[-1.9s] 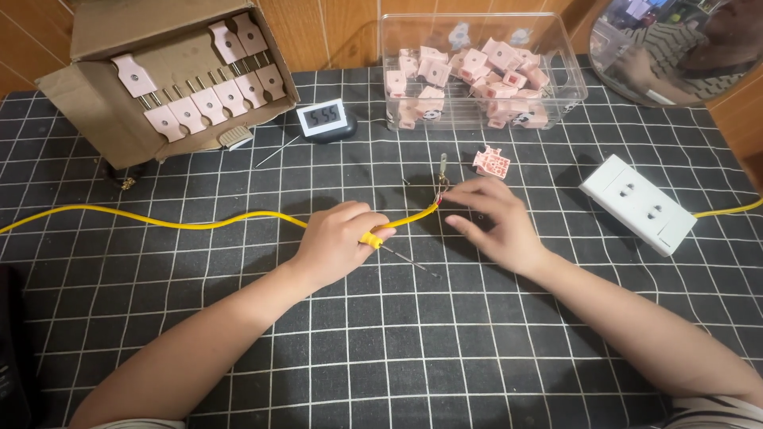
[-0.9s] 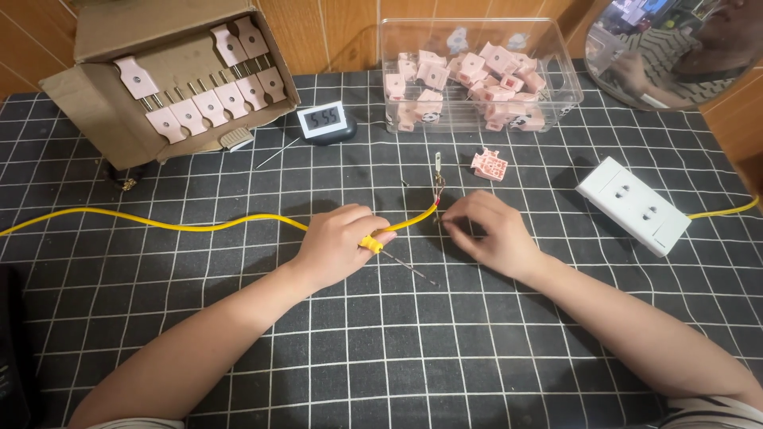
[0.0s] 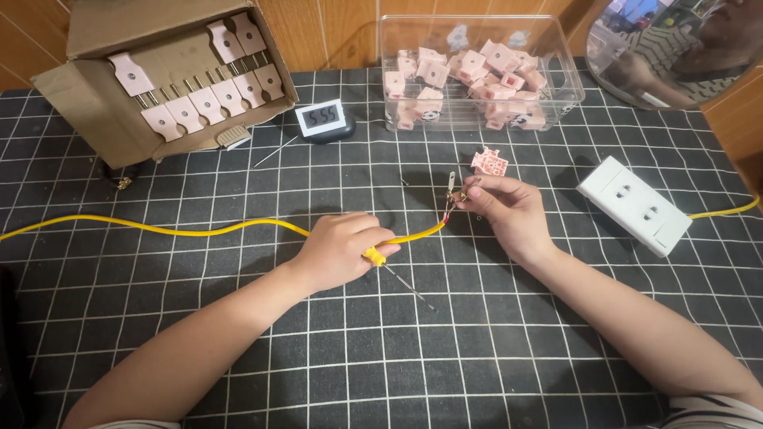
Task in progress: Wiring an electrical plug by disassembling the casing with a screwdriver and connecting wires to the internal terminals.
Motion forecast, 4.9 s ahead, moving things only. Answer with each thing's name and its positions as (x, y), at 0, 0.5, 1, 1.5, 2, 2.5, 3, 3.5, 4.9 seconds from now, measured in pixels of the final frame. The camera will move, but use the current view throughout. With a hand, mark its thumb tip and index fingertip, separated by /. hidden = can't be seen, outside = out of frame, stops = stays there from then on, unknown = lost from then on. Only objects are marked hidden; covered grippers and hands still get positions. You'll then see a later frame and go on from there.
yellow-handled screwdriver: (377, 257) (379, 262) (382, 272) (385, 278) (380, 267) (382, 271) (377, 260) (377, 260) (380, 208)
metal plug prong: (467, 188) (457, 200) (452, 207) (453, 205) (455, 202) (456, 203) (459, 197) stops
left hand: (393, 250)/(391, 241) (392, 254)/(391, 244) (394, 257)/(393, 246) (396, 258)/(394, 249) (392, 249)/(390, 242) (396, 252)/(391, 245) (391, 244)/(387, 237) (391, 244)/(387, 236) (382, 221)/(378, 198)
right hand: (470, 187)/(465, 179) (460, 202)/(456, 195) (456, 206)/(453, 197) (457, 203)/(453, 197) (464, 196)/(457, 192) (463, 201)/(456, 197) (466, 191)/(458, 189) (470, 193)/(463, 192) (465, 197)/(457, 193)

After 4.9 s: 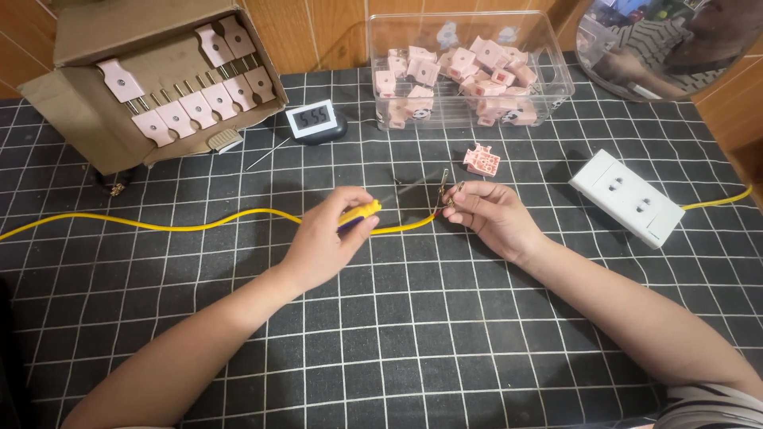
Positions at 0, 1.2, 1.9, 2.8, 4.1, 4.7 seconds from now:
yellow electrical cable: (241, 213) (240, 213) (242, 211) (242, 213) (239, 220) (242, 231)
yellow-handled screwdriver: (372, 207) (368, 217) (375, 217) (384, 217) (364, 210) (339, 187)
left hand: (375, 221)/(371, 198) (360, 203)/(366, 223) (368, 217)/(375, 208) (377, 224)/(386, 217) (371, 216)/(375, 201) (392, 251)/(403, 242)
right hand: (458, 195)/(449, 191) (445, 208)/(441, 203) (450, 203)/(447, 200) (448, 208)/(447, 207) (448, 206)/(445, 207) (453, 200)/(449, 197)

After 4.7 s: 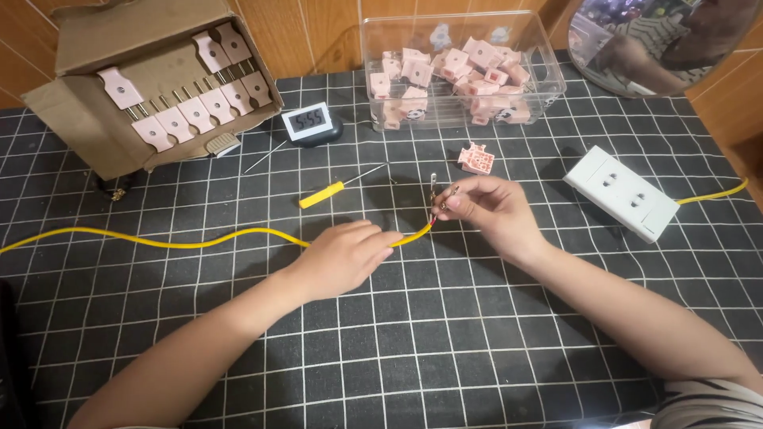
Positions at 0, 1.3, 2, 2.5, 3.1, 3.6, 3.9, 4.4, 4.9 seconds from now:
yellow electrical cable: (238, 232) (227, 238) (235, 246) (235, 254) (237, 250) (238, 253) (239, 256) (247, 255) (311, 276)
pink plug casing base half: (480, 161) (438, 219) (443, 202) (441, 209) (440, 213) (436, 217) (432, 224) stops
metal plug prong: (448, 195) (414, 184) (445, 187) (444, 199) (450, 203) (443, 204) (440, 211) stops
left hand: (387, 250)/(398, 241) (382, 243)/(393, 227) (381, 250)/(407, 236) (387, 255)/(411, 242) (390, 270)/(413, 252) (397, 266)/(413, 252) (414, 221)/(423, 199) (429, 214)/(433, 203) (479, 171)/(488, 153)
right hand: (446, 199)/(441, 195) (429, 225)/(419, 218) (437, 216)/(426, 198) (432, 219)/(425, 206) (436, 207)/(420, 213) (430, 215)/(419, 216) (427, 223)/(417, 227) (421, 227)/(415, 230) (423, 227)/(415, 233)

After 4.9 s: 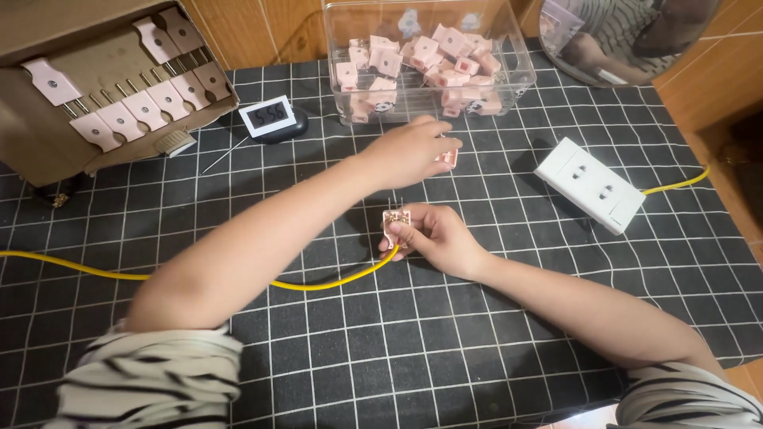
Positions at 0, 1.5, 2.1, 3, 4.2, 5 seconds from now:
yellow electrical cable: (272, 282) (190, 265) (188, 260) (183, 272) (180, 262) (182, 259)
pink plug casing base half: (396, 223) (403, 229) (406, 219) (388, 241) (395, 232) (385, 224)
pink plug casing cover half: (447, 156) (394, 229) (398, 218) (387, 236) (386, 229) (377, 222)
metal plug prong: (402, 206) (401, 202) (404, 197) (392, 218) (397, 212) (381, 198)
left hand: (447, 166)/(455, 147) (397, 250)/(395, 220) (391, 242)/(399, 217) (344, 224)/(356, 214) (394, 242)/(390, 216) (384, 229)/(387, 212)
right hand: (389, 226)/(382, 232) (388, 224)/(379, 220) (389, 236)/(382, 221) (382, 254)/(372, 239) (385, 256)/(391, 184) (439, 210)/(439, 207)

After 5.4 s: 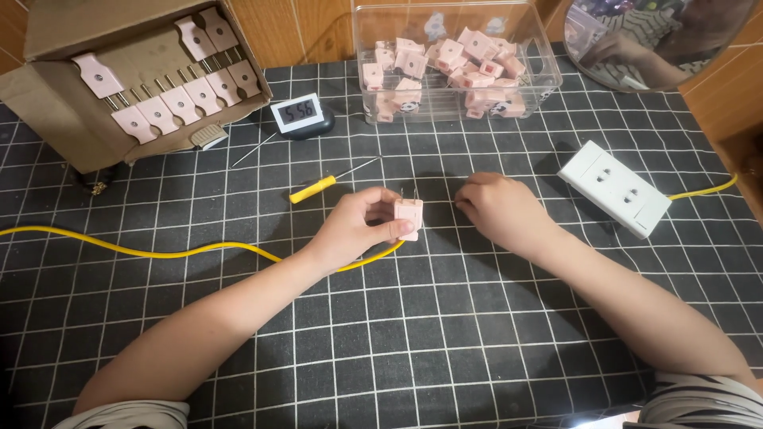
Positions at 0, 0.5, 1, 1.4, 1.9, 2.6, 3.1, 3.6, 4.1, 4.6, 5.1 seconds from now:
yellow electrical cable: (217, 245) (216, 247) (219, 254) (215, 255) (215, 254) (272, 253) (216, 252) (216, 251) (215, 249) (212, 251) (209, 254)
yellow-handled screwdriver: (325, 182) (325, 182) (325, 182) (325, 182) (325, 182) (315, 177) (377, 226) (384, 242) (397, 228) stops
pink plug casing base half: (415, 218) (412, 214) (430, 232) (427, 229) (428, 226) (431, 215) (430, 216) (429, 216) (425, 217) stops
pink plug casing cover half: (407, 217) (404, 213) (420, 230) (417, 230) (422, 226) (426, 214) (426, 214) (425, 214) (419, 216) stops
metal plug prong: (415, 193) (410, 190) (428, 207) (427, 205) (430, 202) (433, 189) (434, 189) (433, 189) (427, 192) stops
left hand: (410, 225)/(408, 208) (407, 217)/(406, 200) (419, 233)/(421, 211) (415, 233)/(415, 215) (410, 224)/(411, 208) (330, 179)/(336, 174) (388, 244)/(381, 220) (397, 241)/(362, 248) (407, 260)/(387, 229) (407, 256)/(391, 217) (381, 240)/(389, 249)
right hand: (463, 205)/(467, 204) (470, 212)/(476, 218) (432, 215)/(434, 213) (424, 223)/(418, 225) (420, 248)/(424, 233) (423, 225)/(422, 217) (428, 228)/(419, 214) (427, 228)/(420, 216) (422, 231)/(422, 221) stops

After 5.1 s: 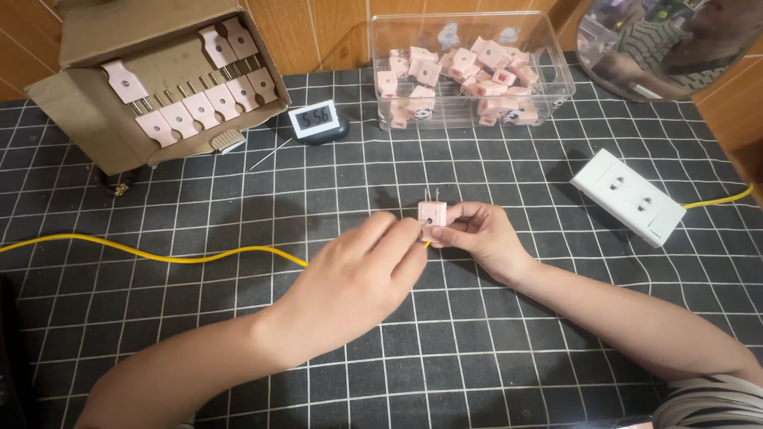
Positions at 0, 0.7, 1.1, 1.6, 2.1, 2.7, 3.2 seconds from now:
yellow electrical cable: (229, 251) (224, 252) (221, 251) (222, 252) (211, 256) (226, 247) (235, 235)
yellow-handled screwdriver: (421, 228) (402, 233) (389, 222) (386, 219) (398, 208) (354, 186) (354, 186)
pink plug casing base half: (438, 220) (437, 219) (437, 217) (439, 215) (439, 216) (446, 207) (472, 221)
pink plug casing cover half: (432, 218) (431, 217) (430, 216) (432, 214) (433, 215) (440, 207) (464, 219)
metal plug prong: (438, 195) (437, 194) (435, 192) (439, 191) (437, 192) (450, 185) (485, 196)
left hand: (399, 240)/(407, 248) (422, 248)/(390, 229) (405, 233)/(371, 226) (385, 230)/(375, 220) (380, 213)/(394, 214) (418, 239)/(430, 230) (429, 254)/(439, 218)
right hand: (434, 234)/(435, 226) (435, 233)/(434, 224) (434, 231)/(433, 224) (429, 227)/(433, 222) (426, 231)/(431, 224) (445, 220)/(430, 200) (465, 236)/(450, 212)

